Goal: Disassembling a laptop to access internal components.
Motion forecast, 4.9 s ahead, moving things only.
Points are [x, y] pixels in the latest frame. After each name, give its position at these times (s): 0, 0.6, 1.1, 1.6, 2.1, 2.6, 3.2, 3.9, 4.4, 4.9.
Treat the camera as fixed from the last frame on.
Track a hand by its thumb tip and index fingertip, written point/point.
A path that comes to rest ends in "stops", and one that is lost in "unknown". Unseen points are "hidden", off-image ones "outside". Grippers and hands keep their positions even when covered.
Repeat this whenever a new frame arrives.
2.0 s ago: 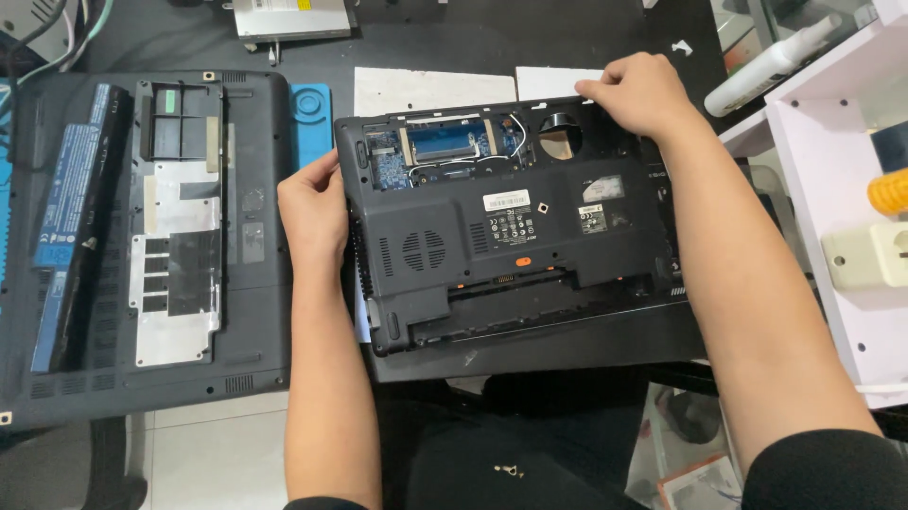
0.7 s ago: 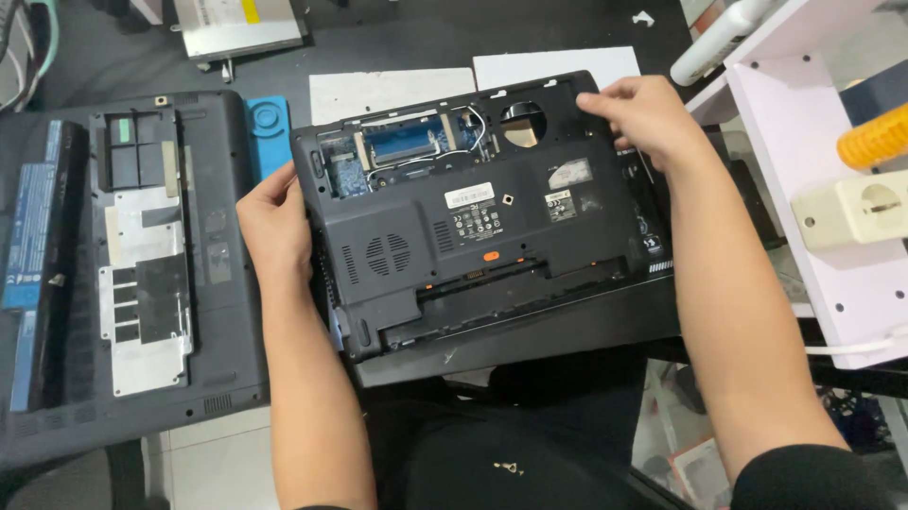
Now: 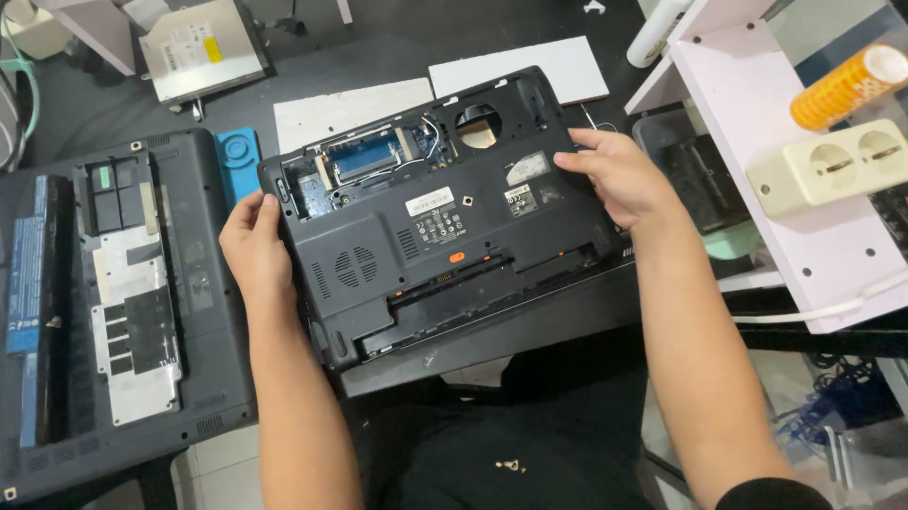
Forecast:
left hand: [272, 200]/[274, 192] [297, 189]/[277, 190] [270, 190]/[279, 190] [292, 191]/[281, 189] [285, 194]/[274, 193] [281, 205]/[255, 168] [280, 201]/[253, 164] [262, 204]/[232, 181] [250, 205]/[252, 177] [285, 209]/[252, 184]
right hand: [559, 155]/[546, 141] [557, 191]/[569, 176] [555, 178]/[566, 175] [571, 258]/[583, 226] [560, 256]/[596, 220] [569, 256]/[603, 175] [573, 147]/[586, 124] [540, 110]/[554, 84] [540, 112]/[551, 89] [526, 128]/[558, 103]

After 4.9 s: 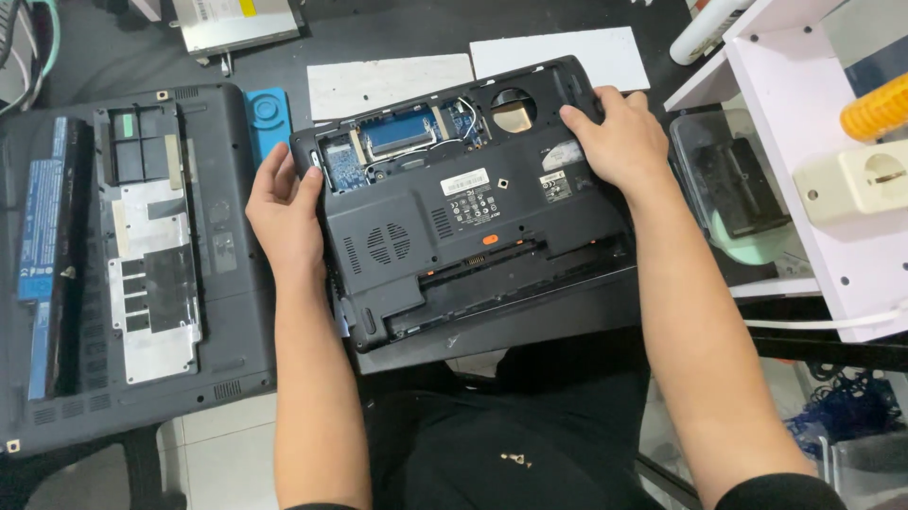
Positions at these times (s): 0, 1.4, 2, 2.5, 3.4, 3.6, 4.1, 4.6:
left hand: [315, 173]/[283, 145] [291, 170]/[326, 167] [289, 171]/[315, 157] [289, 169]/[320, 161] [293, 168]/[319, 153] [278, 163]/[322, 155] [319, 171]/[319, 150] [316, 172]/[317, 151]
right hand: [565, 115]/[598, 93] [575, 82]/[563, 99] [371, 125]/[390, 103] [357, 116]/[361, 97] [360, 118]/[360, 99] [357, 128]/[356, 110] [333, 118]/[377, 121] [334, 113]/[386, 113]

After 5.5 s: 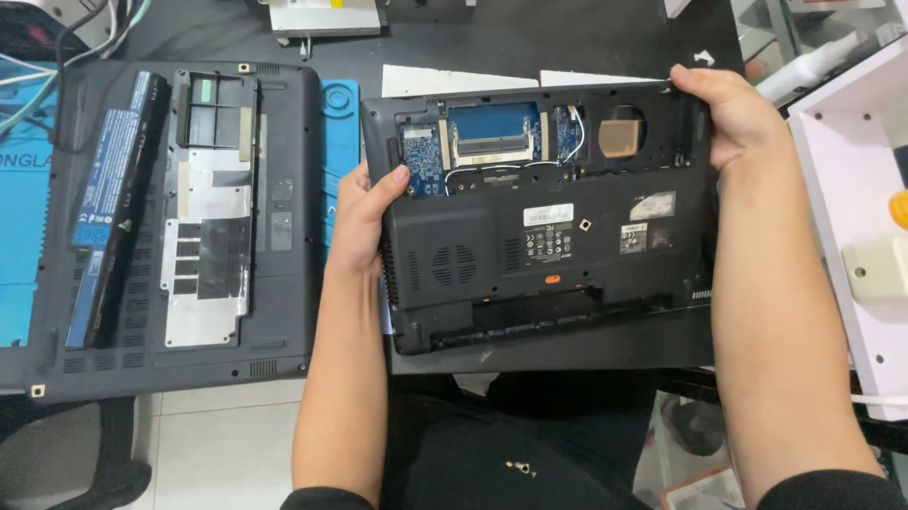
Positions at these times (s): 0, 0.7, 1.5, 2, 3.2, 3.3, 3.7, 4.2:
black Acer laptop: [542, 217] [589, 165] [653, 217] [685, 225] [657, 240] [639, 237] [627, 227] [635, 223]
left hand: [404, 170]/[409, 160] [395, 172]/[396, 126] [660, 244]/[689, 149] [645, 250]/[641, 205] [708, 259]/[696, 237] [718, 257]/[689, 244] [772, 252]/[762, 222] [528, 248]/[420, 150]
right hand: [681, 71]/[668, 76] [902, 42]/[841, 34] outside/[861, 235] [773, 255]/[846, 179] [840, 263]/[865, 224] [823, 257]/[849, 221] [906, 301]/[863, 238] outside/[884, 253]

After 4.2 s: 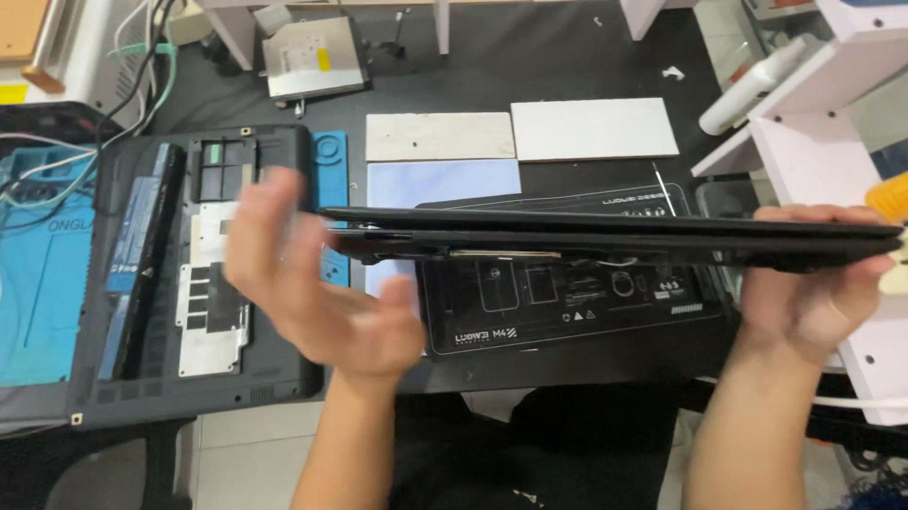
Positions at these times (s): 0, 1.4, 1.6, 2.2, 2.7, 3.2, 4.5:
black Acer laptop: [603, 241] [545, 166] [545, 211] [537, 255] [512, 243] [515, 238] [516, 237]
left hand: [397, 274]/[311, 207] [345, 204]/[382, 192] [343, 241]/[373, 220] [336, 220]/[342, 157] [378, 211]/[353, 163] [377, 203]/[360, 193] [427, 333]/[388, 307]
right hand: [882, 273]/[845, 243] [734, 202]/[699, 171] [715, 199]/[693, 179] [688, 211]/[690, 140] [620, 189]/[639, 132] [610, 190]/[634, 145] [570, 316]/[559, 274]

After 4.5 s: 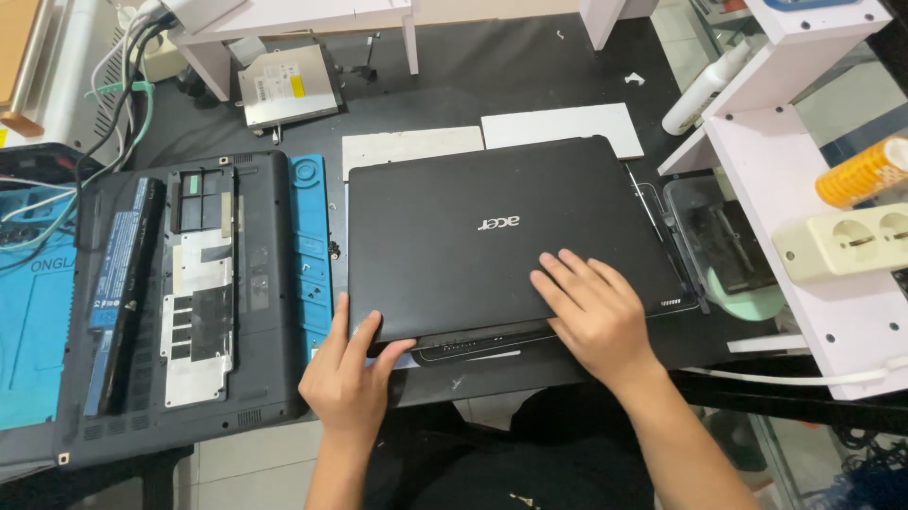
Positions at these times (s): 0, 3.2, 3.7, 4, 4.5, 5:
black Acer laptop: [494, 238] [490, 194] [485, 191] stops
left hand: [413, 338]/[372, 315] [528, 358]/[503, 299] stops

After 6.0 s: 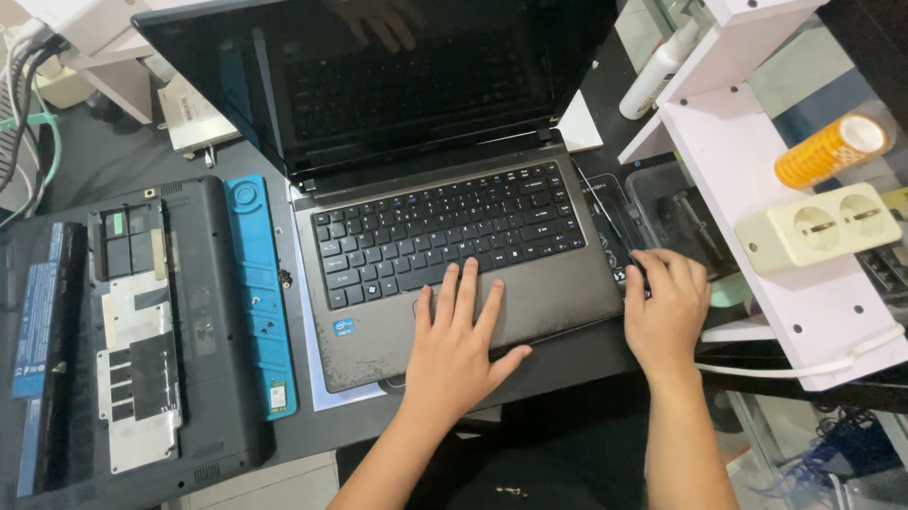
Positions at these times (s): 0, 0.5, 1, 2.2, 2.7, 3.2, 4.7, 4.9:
thin metal pry tool: hidden hidden hidden hidden hidden hidden [316, 347] [505, 341]
left hand: [521, 341]/[494, 280] [511, 342]/[489, 288] [354, 305]/[342, 317] [173, 153]/[168, 158] [184, 150]/[187, 152] [203, 157]/[198, 156] [282, 436]/[294, 448] [457, 421]/[456, 426]

